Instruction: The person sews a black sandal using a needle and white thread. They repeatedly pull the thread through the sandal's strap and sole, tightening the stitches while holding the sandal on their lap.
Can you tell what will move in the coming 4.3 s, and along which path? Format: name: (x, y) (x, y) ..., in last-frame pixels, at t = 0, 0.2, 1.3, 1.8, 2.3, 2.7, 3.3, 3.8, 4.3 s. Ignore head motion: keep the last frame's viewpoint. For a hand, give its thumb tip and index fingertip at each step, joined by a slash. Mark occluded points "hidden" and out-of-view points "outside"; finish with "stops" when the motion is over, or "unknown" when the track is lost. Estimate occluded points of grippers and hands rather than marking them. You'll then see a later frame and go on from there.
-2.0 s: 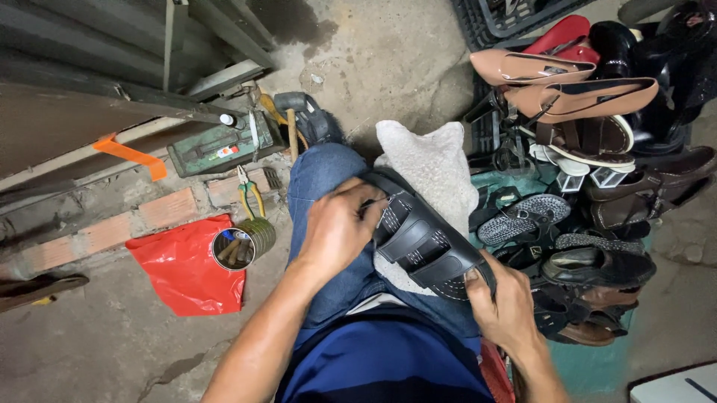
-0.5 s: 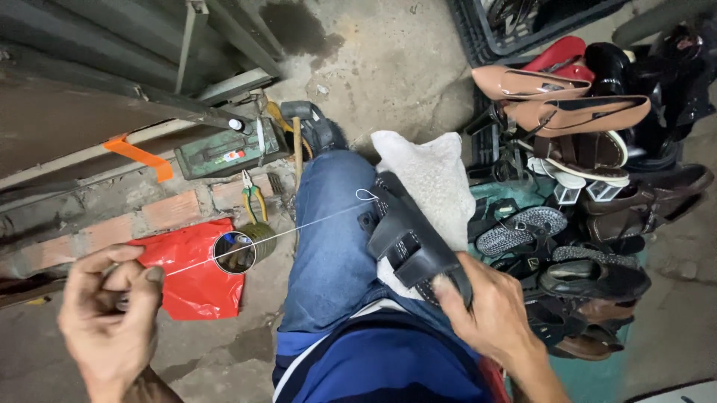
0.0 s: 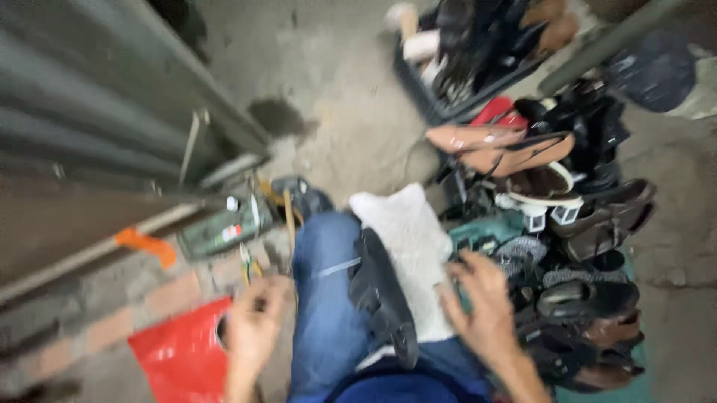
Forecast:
black sandal: (383, 297) (380, 294) (371, 288) (379, 286) (403, 297) (436, 281) (465, 279) stops
sewing needle (awl): (261, 303) (342, 271) hidden hidden hidden (379, 291) (412, 279) (414, 269) (417, 268)
white thread: (334, 268) hidden hidden hidden hidden (358, 260) stops
left hand: (285, 286)/(289, 286) (346, 277)/(349, 265) (345, 284)/(357, 273) (352, 290)/(358, 292) (386, 281)/(399, 275) (380, 297)/(387, 286) (395, 304)/(408, 280) (398, 295)/(414, 270) (399, 296)/(416, 272)
right hand: (440, 292)/(447, 267) (404, 285)/(399, 259) (414, 296)/(415, 307) (412, 306)/(421, 322) (441, 321)/(427, 306) (463, 295)/(463, 279) (500, 282)/(494, 268) (502, 287)/(501, 266) (503, 286)/(503, 265)

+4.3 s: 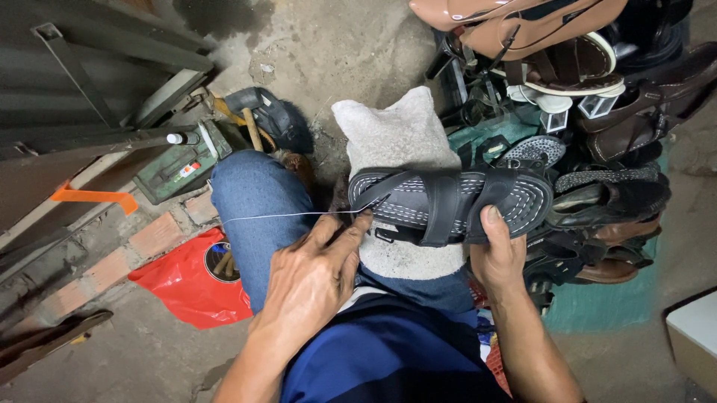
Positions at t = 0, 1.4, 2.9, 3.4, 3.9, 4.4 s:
black sandal: (448, 205) (339, 277) (352, 248) (358, 245) (389, 219) (409, 205)
sewing needle (awl): (370, 210) hidden (284, 236) (308, 229) (315, 239) hidden
white thread: (289, 214) (371, 217) (287, 203) (276, 208) (276, 208) (252, 212)
left hand: (349, 249)/(367, 217) (306, 237)/(293, 258) (295, 249)/(257, 264) (322, 228)/(321, 211) (326, 243)/(323, 254) (326, 209)/(327, 202)
right hand: (488, 211)/(492, 179) (393, 221)/(398, 200) (391, 249)/(379, 243) (382, 314)/(390, 289) (448, 221)/(435, 202) (472, 219)/(459, 224)

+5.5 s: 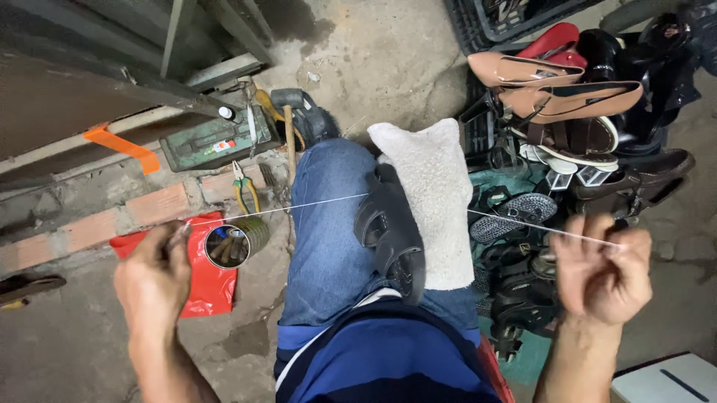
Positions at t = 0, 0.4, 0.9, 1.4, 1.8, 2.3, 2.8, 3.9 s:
black sandal: (392, 232) (400, 234) (430, 227) (434, 227) (466, 232) (469, 234) (471, 235) (376, 246)
sewing needle (awl): hidden (353, 200) (361, 208) (370, 217) (378, 224) (411, 220) (411, 218) hidden
white thread: (291, 207) (307, 206) (324, 205) (324, 205) (324, 205) (324, 205) (324, 205) (387, 230)
left hand: (178, 240)/(181, 229) (359, 207)/(360, 189) (380, 226)/(379, 220) (393, 224)/(399, 208) (361, 248)/(371, 227) (399, 251)/(418, 220) (399, 245)/(418, 217) (354, 209)/(358, 215)
right hand: (607, 248)/(607, 269) (421, 311)/(443, 213) (475, 298)/(458, 259) (468, 296)/(479, 253) (521, 251)/(512, 237) (525, 248)/(516, 230) (518, 256)/(520, 236) (445, 212)/(460, 196)

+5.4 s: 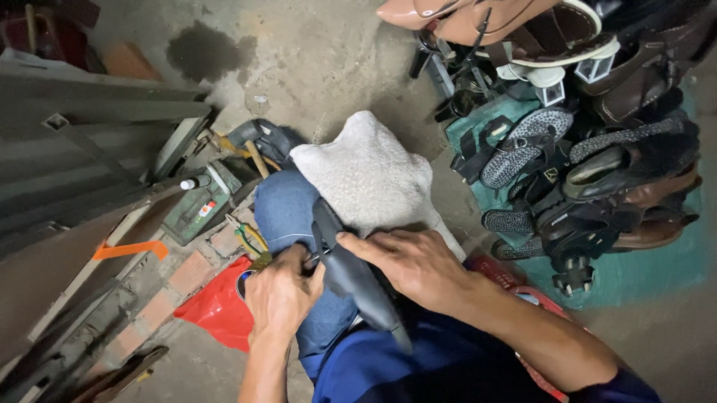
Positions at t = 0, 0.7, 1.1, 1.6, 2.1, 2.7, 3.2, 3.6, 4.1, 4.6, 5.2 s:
black sandal: (356, 274) (366, 267) (373, 256) (400, 243) (381, 235) (346, 253) (424, 203) (426, 204) (425, 205) (428, 205) (366, 256)
sewing needle (awl): (313, 260) (299, 272) hidden hidden hidden hidden (298, 286) (328, 255) (333, 250) (336, 249) hidden
white thread: (289, 236) (405, 255) (290, 236) (284, 236) (294, 277) (259, 276) (298, 244) stops
left hand: (329, 258)/(302, 271) (306, 272)/(297, 298) (327, 262)/(332, 252) (325, 246)/(324, 247) (247, 341)/(256, 330) (189, 338)/(188, 332) (296, 322)/(295, 292) (329, 281)/(339, 257) (331, 276)/(343, 250) (334, 276)/(347, 251) (322, 262)/(327, 254)
right hand: (381, 269)/(342, 235) (470, 316)/(490, 328) (414, 311)/(412, 266) (442, 272)/(451, 280) (396, 269)/(420, 277) (496, 209)/(486, 208) (461, 220)/(455, 224) (462, 220)/(442, 226) (463, 226)/(449, 223) (475, 213)/(462, 206) (386, 303)/(378, 252)

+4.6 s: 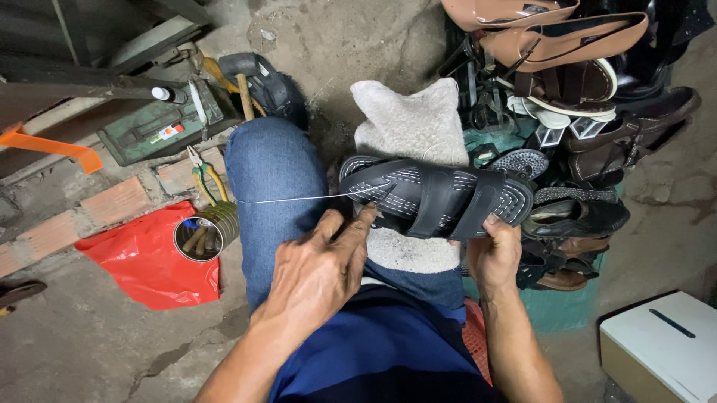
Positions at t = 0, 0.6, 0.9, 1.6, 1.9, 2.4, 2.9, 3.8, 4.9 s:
black sandal: (435, 198) (366, 230) (345, 242) (311, 248) (331, 247) (350, 231) (351, 231) (412, 229) (416, 213)
sewing needle (awl): (367, 210) hidden hidden hidden hidden hidden (284, 223) (329, 224) (365, 199)
white thread: (300, 199) (300, 199) (300, 199) (367, 207) (342, 203) (352, 201) (379, 250) (272, 193) (275, 191)
left hand: (358, 238)/(378, 215) (331, 223)/(335, 216) (323, 211)/(319, 218) (317, 209)/(320, 216) (336, 209)/(313, 227) (288, 207)/(287, 220) (297, 223)/(285, 245) (344, 227)/(349, 217) (351, 212)/(360, 205)
right hand: (488, 216)/(479, 206) (402, 278)/(404, 226) (431, 332)/(419, 240) (446, 250)/(438, 253) (389, 212)/(381, 199) (396, 209)/(392, 176) (440, 281)/(432, 282) (455, 243)/(458, 206) (470, 232)/(478, 259)

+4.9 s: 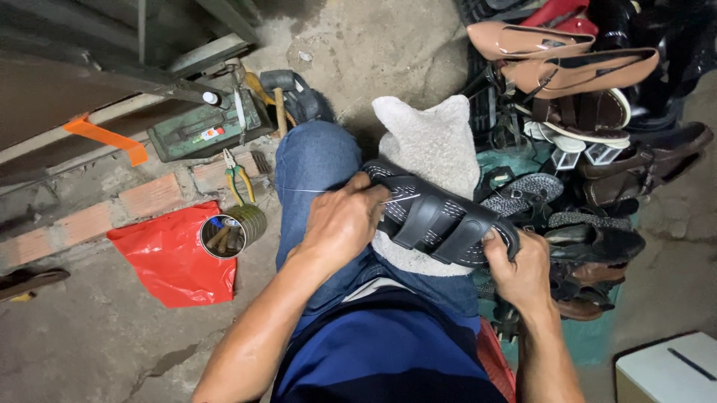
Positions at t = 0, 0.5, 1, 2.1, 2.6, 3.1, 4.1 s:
black sandal: (439, 218) (439, 219) (438, 217) (433, 228) (429, 227) stops
sewing needle (awl): (394, 199) (390, 195) (370, 206) (381, 216) (373, 227) (374, 243) (389, 238)
left hand: (381, 209)/(388, 205) (382, 209)/(382, 204) (376, 211)/(382, 200) (381, 225)/(396, 214) (373, 226)/(373, 226) (387, 249)/(390, 252) (368, 235)/(370, 225)
right hand: (491, 238)/(497, 265) (488, 236)/(498, 258) (489, 231)/(494, 252) (477, 231)/(488, 257) stops

